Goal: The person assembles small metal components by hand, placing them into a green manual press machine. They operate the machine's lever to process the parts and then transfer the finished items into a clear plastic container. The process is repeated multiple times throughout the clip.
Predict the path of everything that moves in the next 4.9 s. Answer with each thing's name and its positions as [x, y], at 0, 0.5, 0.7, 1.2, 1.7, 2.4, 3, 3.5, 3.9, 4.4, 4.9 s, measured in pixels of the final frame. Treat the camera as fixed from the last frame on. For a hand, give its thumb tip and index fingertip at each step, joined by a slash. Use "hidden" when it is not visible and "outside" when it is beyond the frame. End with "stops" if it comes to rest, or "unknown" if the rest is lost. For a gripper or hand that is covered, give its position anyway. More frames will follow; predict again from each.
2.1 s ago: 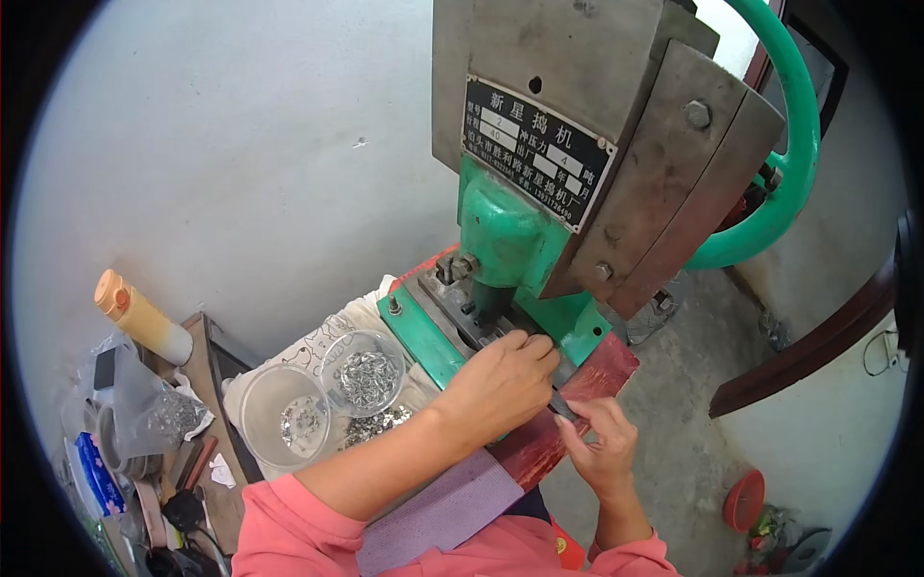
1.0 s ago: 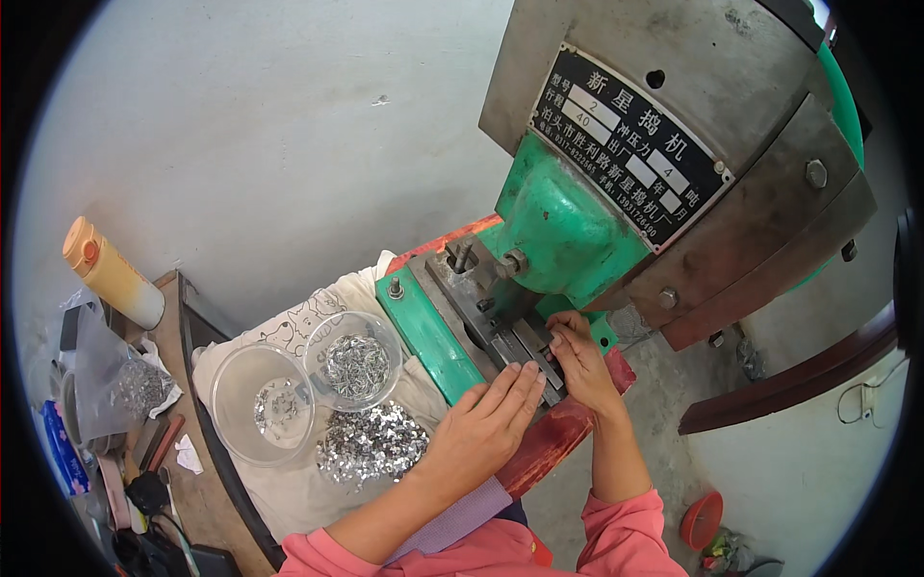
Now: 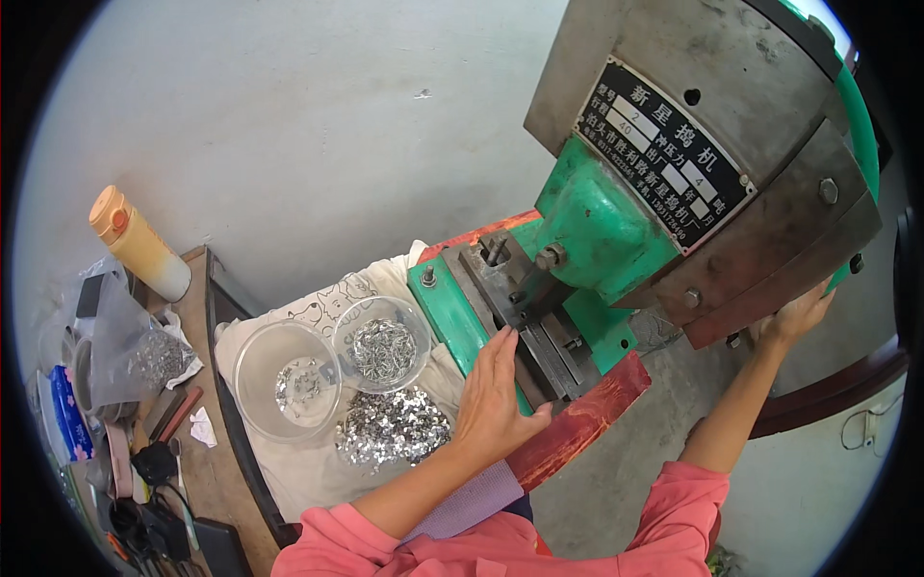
green press handwheel: [863, 144] [868, 142] [870, 129] [867, 139] [869, 135] [860, 127] [867, 144] [867, 176] [851, 173] [787, 295] [787, 295]
dark metal die strip with holes: [543, 358] [543, 353] [537, 328] [533, 325] [534, 329] [526, 329] [544, 351] [546, 362] [541, 360] [574, 361] [578, 364]
plain flat metal cover strip: [544, 355] [544, 350] [538, 325] [534, 322] [535, 326] [527, 327] [545, 349] [549, 359] [544, 358] [574, 358] [578, 362]
sliding steel die holder block: [547, 356] [550, 349] [547, 329] [544, 327] [544, 331] [537, 332] [551, 348] [555, 360] stops
left hand: [544, 407]/[513, 329] [547, 387]/[511, 315] [542, 358]/[505, 290] [534, 350]/[500, 284] [537, 353]/[502, 285] [531, 352]/[495, 283] [542, 379]/[510, 310] [543, 399]/[508, 329] [539, 403]/[511, 336] [546, 390]/[558, 344] [550, 389]/[562, 345]
right hand: [827, 271]/[824, 257] [868, 170]/[859, 151] [862, 114]/[855, 104] [865, 169]/[861, 150] [848, 233]/[847, 224] [829, 259]/[831, 249] [862, 199]/[859, 186] [849, 219]/[838, 227] [768, 280]/[771, 276] [583, 335]/[578, 343] [583, 380]/[594, 375]

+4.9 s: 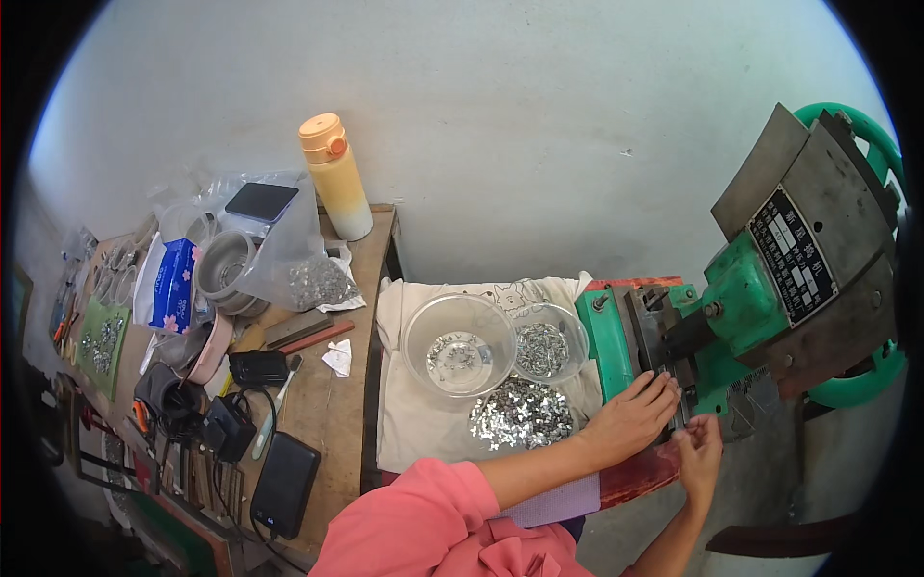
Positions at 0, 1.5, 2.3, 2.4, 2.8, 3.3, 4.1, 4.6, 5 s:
dark metal die strip with holes: [680, 411] [612, 440] [468, 422] [495, 466] [494, 495] stops
plain flat metal cover strip: [681, 408] [615, 438] [532, 455] [548, 475] [573, 472] [573, 455] stops
left hand: [654, 423]/[676, 389] [602, 424]/[601, 421] [458, 420]/[472, 409] [467, 468]/[482, 466] [474, 499]/[470, 495] [454, 500]/[450, 483] [448, 470]/[448, 462] [447, 469]/[448, 460] [463, 448]/[470, 431]
right hand: [677, 427]/[686, 426] [627, 452]/[632, 430] [564, 447]/[560, 442] [576, 471]/[572, 469] [597, 472]/[606, 467] [530, 480]/[538, 476] [485, 457]/[492, 452] [471, 478]/[480, 473] [472, 476]/[480, 471]

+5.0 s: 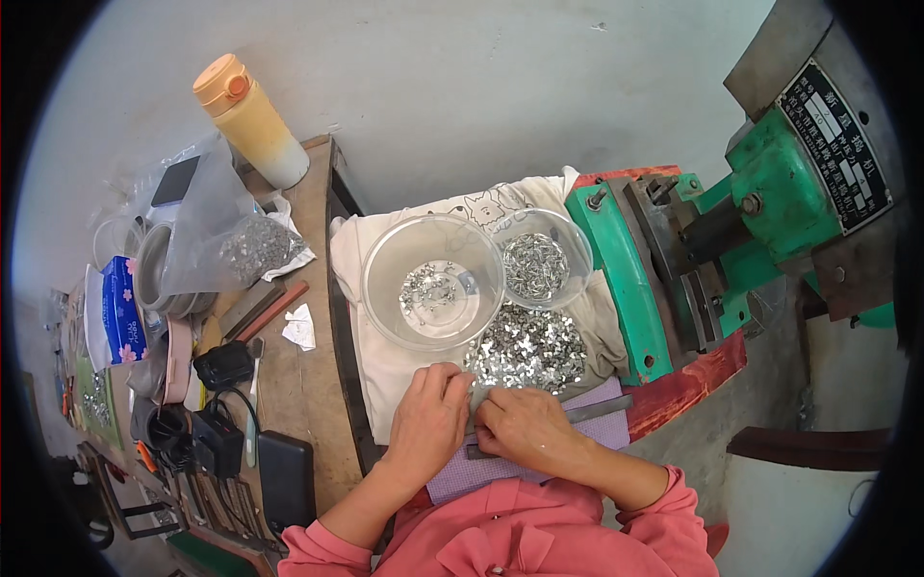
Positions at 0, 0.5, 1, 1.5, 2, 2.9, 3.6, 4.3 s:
dark metal die strip with holes: [505, 449] [505, 449] [505, 449] [505, 449] [505, 449] [505, 449] [499, 451] [524, 443]
left hand: [465, 399]/[469, 377] [462, 398]/[466, 384] [461, 402]/[460, 390] [463, 406]/[463, 389] [464, 415]/[465, 401] [459, 445]/[456, 437] [470, 463]/[467, 450] [489, 462]/[486, 443]
right hand: [483, 428]/[490, 420] [561, 278]/[564, 272] [513, 378]/[515, 367] [528, 401]/[524, 392] [511, 408]/[510, 399] [504, 412]/[503, 403] [497, 442]/[498, 433] [543, 343]/[548, 332]

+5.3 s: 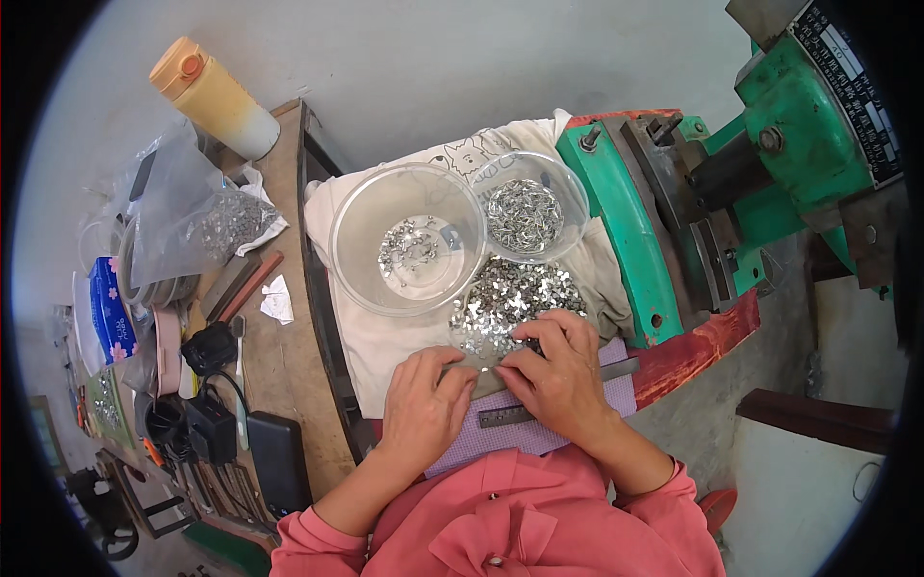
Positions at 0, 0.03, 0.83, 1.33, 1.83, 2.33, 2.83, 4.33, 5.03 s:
left hand: [467, 390]/[469, 375] [469, 388]/[470, 373] [466, 397]/[463, 388] [464, 396]/[463, 388] [478, 428]/[479, 419] [489, 430]/[488, 419] [500, 425]/[500, 416] stops
right hand: [507, 372]/[513, 362] [509, 371]/[514, 361] [515, 406]/[518, 397] [509, 383]/[502, 371] [521, 404]/[530, 393] [526, 365]/[525, 358] [509, 371]/[515, 363] [515, 375]/[521, 369] [524, 359]/[528, 353]

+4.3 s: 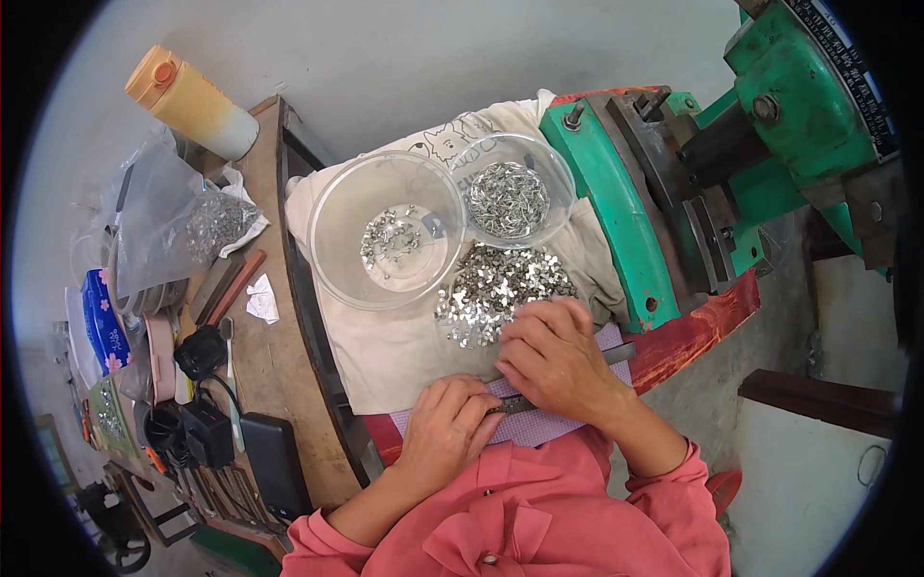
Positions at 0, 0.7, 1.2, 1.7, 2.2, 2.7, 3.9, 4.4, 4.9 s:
right hand: [506, 366]/[512, 359] [515, 349]/[518, 342] [533, 411]/[537, 402] [508, 345]/[510, 339] [527, 372]/[531, 366] [531, 373]/[535, 364] [506, 354]/[508, 346] [537, 408]/[544, 402] [538, 429]/[534, 423]

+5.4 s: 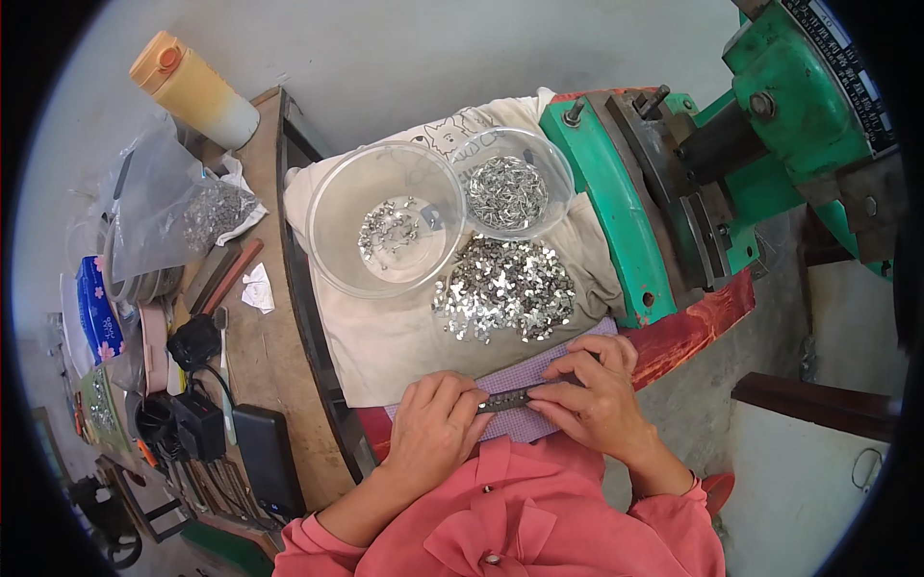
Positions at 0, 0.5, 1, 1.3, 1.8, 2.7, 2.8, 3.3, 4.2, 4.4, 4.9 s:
dark metal die strip with holes: [507, 400] [502, 401] [507, 399] [510, 397] [521, 395] [527, 394] [527, 394] [512, 398] [496, 401] stops
left hand: [485, 419]/[482, 397] [480, 420]/[476, 397] [492, 419]/[485, 396] [489, 419]/[485, 397] [507, 418]/[506, 399] [513, 406]/[510, 395] [514, 408]/[510, 394] [498, 414]/[495, 398] [464, 420]/[459, 404] [467, 416]/[461, 404] [472, 419]/[465, 405]
right hand: [538, 403]/[539, 392] [496, 352]/[498, 340] [502, 353]/[506, 348] [537, 380]/[547, 371] [539, 397]/[544, 389] [511, 348]/[512, 337] [518, 355]/[521, 343] [531, 403]/[533, 396] [536, 404]/[540, 394] [529, 406]/[534, 396] [507, 414]/[509, 408]

